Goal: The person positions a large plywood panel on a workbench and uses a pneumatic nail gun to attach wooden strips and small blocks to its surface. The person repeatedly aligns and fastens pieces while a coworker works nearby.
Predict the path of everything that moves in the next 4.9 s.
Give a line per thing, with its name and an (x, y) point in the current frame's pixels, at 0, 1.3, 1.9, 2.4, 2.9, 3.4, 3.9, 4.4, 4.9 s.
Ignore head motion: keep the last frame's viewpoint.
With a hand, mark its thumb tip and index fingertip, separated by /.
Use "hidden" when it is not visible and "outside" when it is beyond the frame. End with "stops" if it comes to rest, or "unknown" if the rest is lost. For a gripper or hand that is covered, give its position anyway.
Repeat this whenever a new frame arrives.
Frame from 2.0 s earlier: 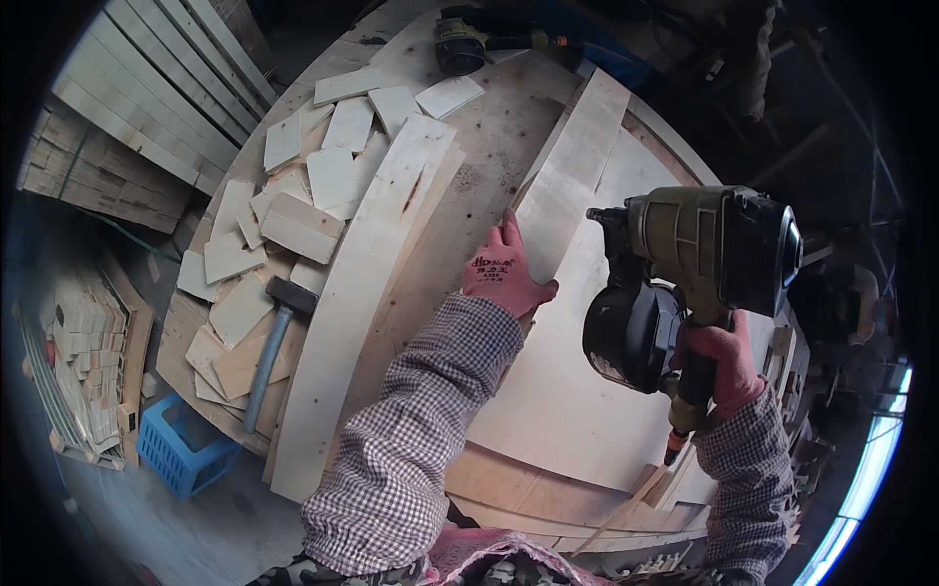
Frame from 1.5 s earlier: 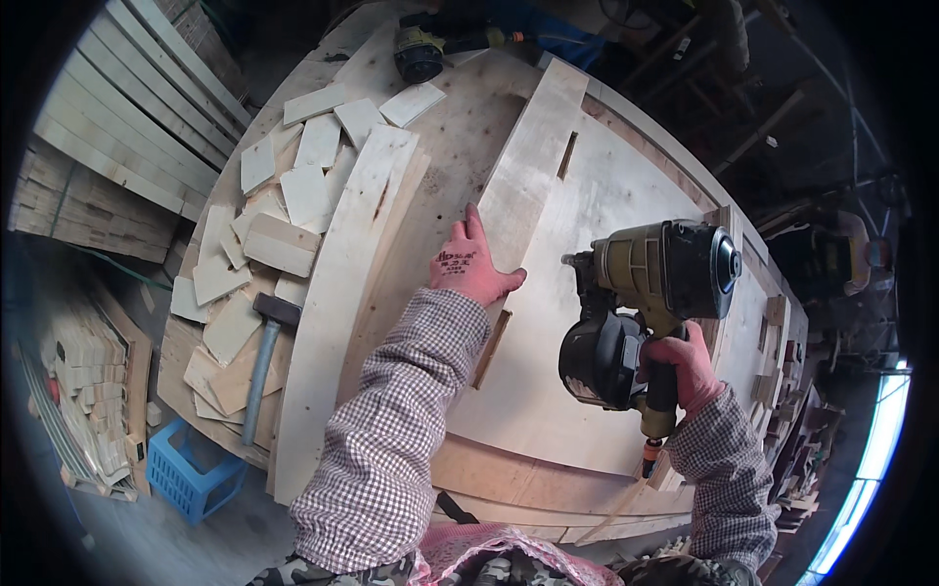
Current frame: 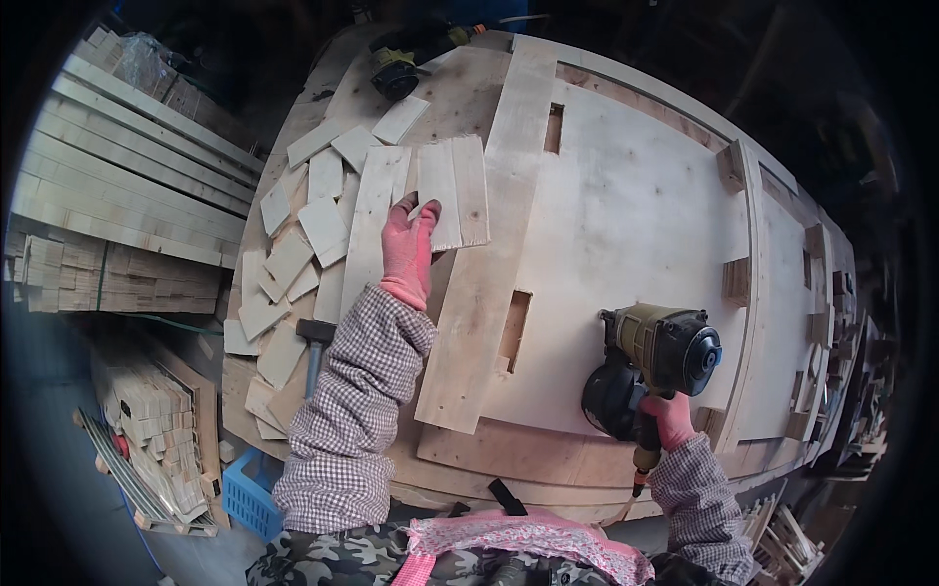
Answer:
olive and black pneumatic coil nail gun: (650, 366) (649, 365) (649, 364) (655, 236) (596, 158) (636, 266) (632, 349) (629, 347) (623, 400)
small rectangular plywood block: (452, 193) (510, 176) stops
small rectangular plywood block with a knot: (292, 398) (292, 398) (292, 398) (292, 398) (292, 398) (292, 398) (292, 398) (303, 407) (285, 465)
left hand: (433, 210)/(425, 201) (521, 221)/(467, 175) (516, 232)/(454, 189) (475, 222)/(454, 188) (475, 225)/(453, 192) (482, 219)/(461, 187) (339, 305)/(312, 288) (311, 416)/(287, 409) (296, 450)/(295, 432)
right hand: (645, 401)/(643, 381) (643, 404)/(639, 385) (642, 403)/(640, 387) (678, 292)/(672, 272) (624, 207)/(621, 201) (656, 314)/(646, 300) (645, 381)/(640, 378) (639, 378)/(635, 373) (622, 435)/(618, 421)

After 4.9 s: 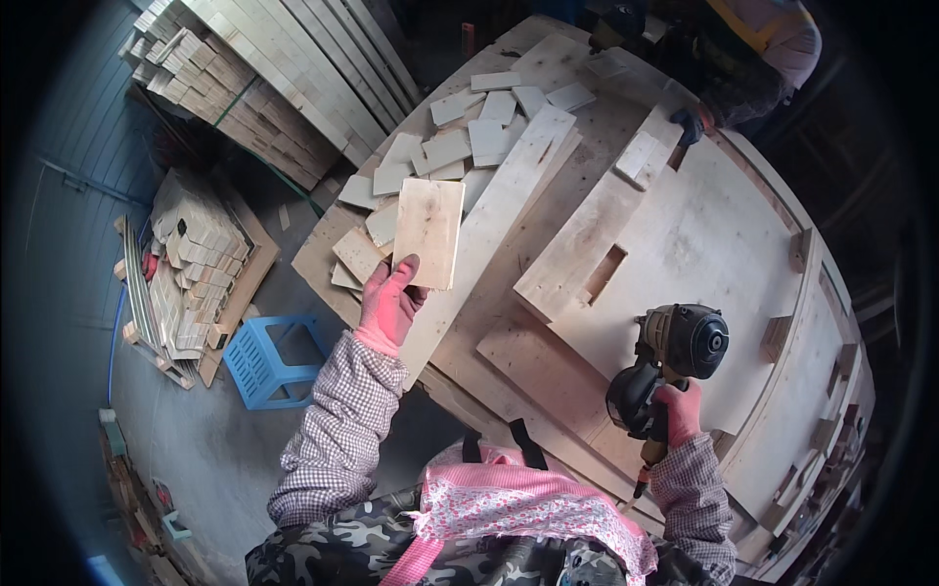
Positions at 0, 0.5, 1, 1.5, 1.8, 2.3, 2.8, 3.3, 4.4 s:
olive and black pneumatic coil nail gun: (671, 359) (679, 522) (755, 523) (764, 501) stops
small rectangular plywood block with a knot: (428, 233) (644, 375) (779, 419) (798, 342) (793, 334) (800, 341) (796, 331) (798, 340) (798, 340)
left hand: (408, 260)/(409, 252) (576, 374)/(582, 365) (746, 408)/(741, 393) (779, 333)/(770, 318) (773, 336)/(758, 308) (777, 358)/(770, 318) (775, 317)/(768, 311) (779, 357)/(770, 315) (783, 362)/(775, 321)
right hand: (660, 390)/(659, 380) (662, 554)/(662, 545) (738, 543)/(741, 534) (754, 515)/(762, 500) (751, 519)/(754, 508) (751, 520)/(754, 513) (754, 519)/(755, 516) (751, 519)/(754, 514) (754, 514)/(759, 505)

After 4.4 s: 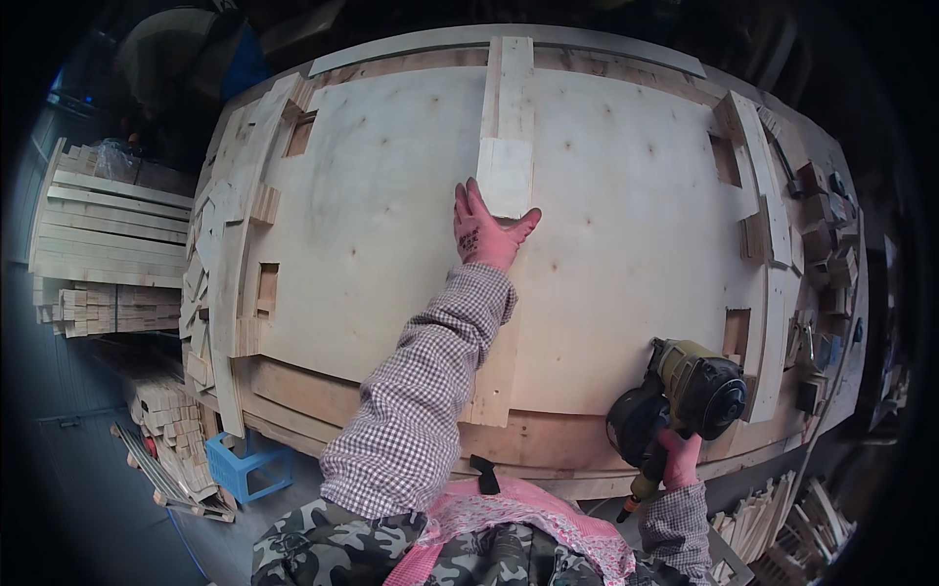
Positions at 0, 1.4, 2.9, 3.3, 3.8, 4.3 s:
olive and black pneumatic coil nail gun: (679, 400) (617, 188) (688, 539) (764, 481) (761, 419) (772, 420)
left hand: (530, 215)/(464, 185) (490, 237)/(476, 206) (429, 440)/(432, 433) (529, 489)/(526, 480) (522, 500)/(517, 490) (517, 475)/(507, 466)
right hand: (662, 432)/(670, 414) (640, 238)/(636, 235) (658, 566)/(662, 557) (750, 508)/(753, 497) (741, 447)/(768, 417) (752, 434)/(772, 422)

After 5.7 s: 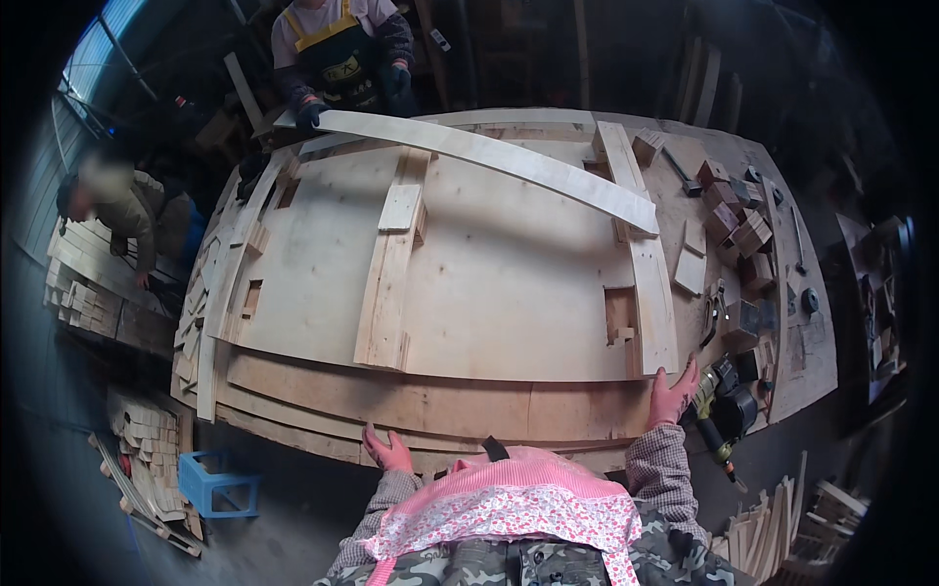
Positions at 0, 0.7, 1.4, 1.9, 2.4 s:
long thin plywood strip: (477, 151) (414, 236) (377, 270) (374, 333) (372, 344)
left hand: (391, 433)/(369, 423) (391, 446)/(368, 439) (390, 320)/(412, 319) (413, 345)/(424, 351) (395, 357)/(408, 361)
right hand: (662, 372)/(693, 353) (585, 261)/(583, 212) (606, 295)/(612, 298) (621, 343)/(628, 346) (589, 338)/(597, 339)

